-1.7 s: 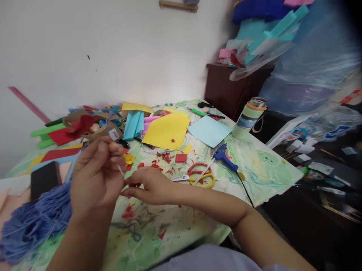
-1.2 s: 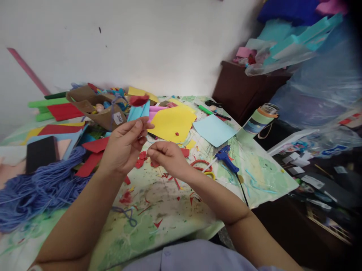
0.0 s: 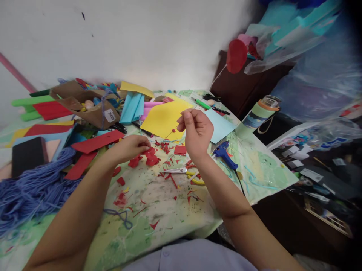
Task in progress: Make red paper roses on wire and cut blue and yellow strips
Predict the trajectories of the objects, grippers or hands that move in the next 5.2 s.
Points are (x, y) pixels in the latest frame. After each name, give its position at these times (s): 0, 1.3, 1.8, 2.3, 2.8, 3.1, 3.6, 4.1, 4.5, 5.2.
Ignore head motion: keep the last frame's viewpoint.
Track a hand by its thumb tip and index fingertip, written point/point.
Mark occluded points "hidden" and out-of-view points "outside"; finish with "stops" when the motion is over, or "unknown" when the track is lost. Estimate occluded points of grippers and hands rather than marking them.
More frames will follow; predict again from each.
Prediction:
red paper rose on wire stem: (236, 56) (232, 58) (226, 59) (189, 87) (179, 94) (217, 83) (229, 81) (226, 82) stops
red paper petal layer: (135, 161) (135, 161) (134, 160) (144, 142) (148, 145) (148, 148) (142, 146) (144, 147) stops
right hand: (187, 111)/(181, 118) (184, 112)/(178, 119) (181, 113)/(176, 124) (166, 125)/(163, 132) (164, 128)/(158, 132) (173, 118)/(169, 124) (176, 118)/(172, 121) (175, 119)/(171, 121) stops

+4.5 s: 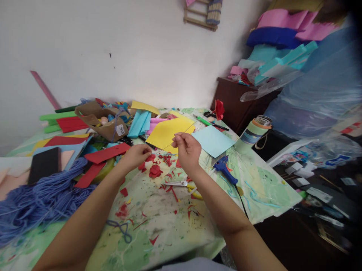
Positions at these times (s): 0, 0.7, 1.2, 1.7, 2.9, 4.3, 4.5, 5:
red paper rose on wire stem: (218, 110) (218, 109) (218, 110) (218, 109) (194, 102) (180, 129) (179, 135) (185, 132)
red paper petal layer: (150, 158) (151, 159) (152, 158) (152, 158) (168, 140) hidden hidden hidden
left hand: (152, 153)/(150, 156) (152, 154)/(151, 156) (152, 154)/(151, 156) (153, 154)/(152, 156) (162, 149)/(160, 144) (162, 156)/(165, 153) (161, 158)/(164, 155) (162, 158)/(165, 158)
right hand: (177, 136)/(173, 138) (177, 136)/(172, 138) (176, 137)/(172, 138) (177, 137)/(171, 138) (174, 135)/(166, 139) (179, 134)/(177, 139) (169, 141)/(171, 143) (178, 133)/(171, 137)

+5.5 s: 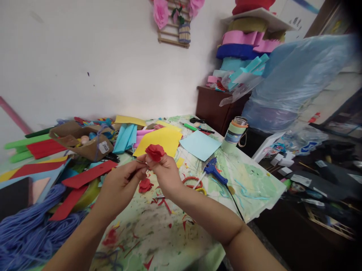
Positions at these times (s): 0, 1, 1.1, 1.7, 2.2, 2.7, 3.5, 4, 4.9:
red paper rose on wire stem: (155, 152) (143, 159) (143, 160) (146, 161) (145, 162) (146, 157) (133, 154) (29, 132) (113, 152)
left hand: (146, 170)/(147, 173) (133, 170)/(130, 174) (132, 170)/(130, 174) (137, 169)/(136, 175) (139, 168)/(134, 176) (140, 165)/(138, 166) (125, 162)/(126, 157) (53, 142)/(58, 153) (122, 160)/(118, 160)
right hand: (144, 156)/(137, 162) (145, 157)/(150, 159) (144, 157)/(149, 161) (145, 159)/(150, 166) (147, 159)/(150, 166) (147, 156)/(149, 162) (149, 154)/(150, 161) (123, 159)/(120, 146) (152, 158)/(144, 166)

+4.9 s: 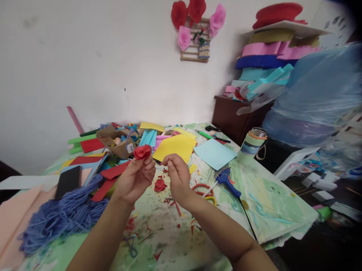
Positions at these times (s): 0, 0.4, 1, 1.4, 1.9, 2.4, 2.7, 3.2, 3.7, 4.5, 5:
red paper rose on wire stem: (142, 153) (134, 146) (181, 119) (209, 121) (212, 124) (214, 124) (214, 124) (215, 125) (201, 133) (185, 131) (194, 132)
red paper petal layer: (160, 184) (160, 184) (160, 184) (162, 183) (160, 181) (160, 180) (161, 179) (160, 179) (161, 172) (169, 161) (172, 157)
left hand: (148, 160)/(145, 160) (138, 149)/(135, 154) (159, 184)/(157, 183) (162, 179)/(159, 183) (161, 176)/(159, 180) (160, 175)/(159, 179) (161, 175)/(159, 179) (160, 174)/(158, 177) (158, 171)/(159, 171) (172, 167)/(172, 168) (168, 166)/(169, 155)
right hand: (169, 161)/(163, 166) (147, 186)/(149, 193) (173, 155)/(175, 163) (178, 151)/(177, 156) (179, 150)/(177, 156) (179, 151)/(178, 156) (179, 150)/(178, 156) (179, 151)/(177, 157) (169, 156)/(168, 162) (172, 154)/(173, 157) (163, 160)/(162, 165)

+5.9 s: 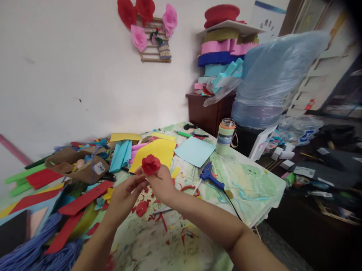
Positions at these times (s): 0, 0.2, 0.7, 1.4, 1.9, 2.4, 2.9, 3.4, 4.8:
red paper rose on wire stem: (150, 164) (147, 171) (144, 172) (141, 177) (134, 172) (138, 177) stops
left hand: (147, 181)/(148, 181) (137, 181)/(137, 191) (131, 181)/(134, 178) (130, 186)/(132, 184) (121, 186)/(123, 180) (129, 191)/(130, 187) (132, 192)/(133, 188) (133, 188)/(136, 186) (132, 187)/(135, 183)
right hand: (139, 168)/(137, 177) (133, 175)/(134, 182) (132, 175)/(132, 178) (131, 180)/(134, 188) (129, 181)/(136, 170) (133, 176)/(140, 174) (139, 175)/(143, 180) (135, 179)/(141, 183) (138, 181)/(139, 184)

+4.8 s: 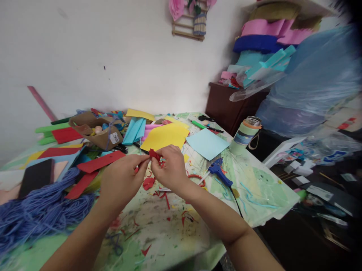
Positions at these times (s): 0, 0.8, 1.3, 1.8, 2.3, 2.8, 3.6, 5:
red paper rose on wire stem: (154, 156) (157, 156) (158, 155) (161, 155) (156, 155) (154, 155) (111, 151) (143, 146)
left hand: (148, 161)/(149, 158) (148, 163)/(151, 161) (151, 163)/(152, 161) (152, 164)/(155, 161) (147, 160)/(149, 157) (149, 160)/(150, 159) (115, 159)/(114, 153) (136, 155)/(139, 155)
right hand: (153, 158)/(154, 161) (156, 154)/(159, 161) (154, 154)/(160, 160) (158, 154)/(160, 160) (152, 158)/(156, 161) (154, 158)/(155, 163) (126, 159)/(129, 136) (136, 150)/(138, 142)

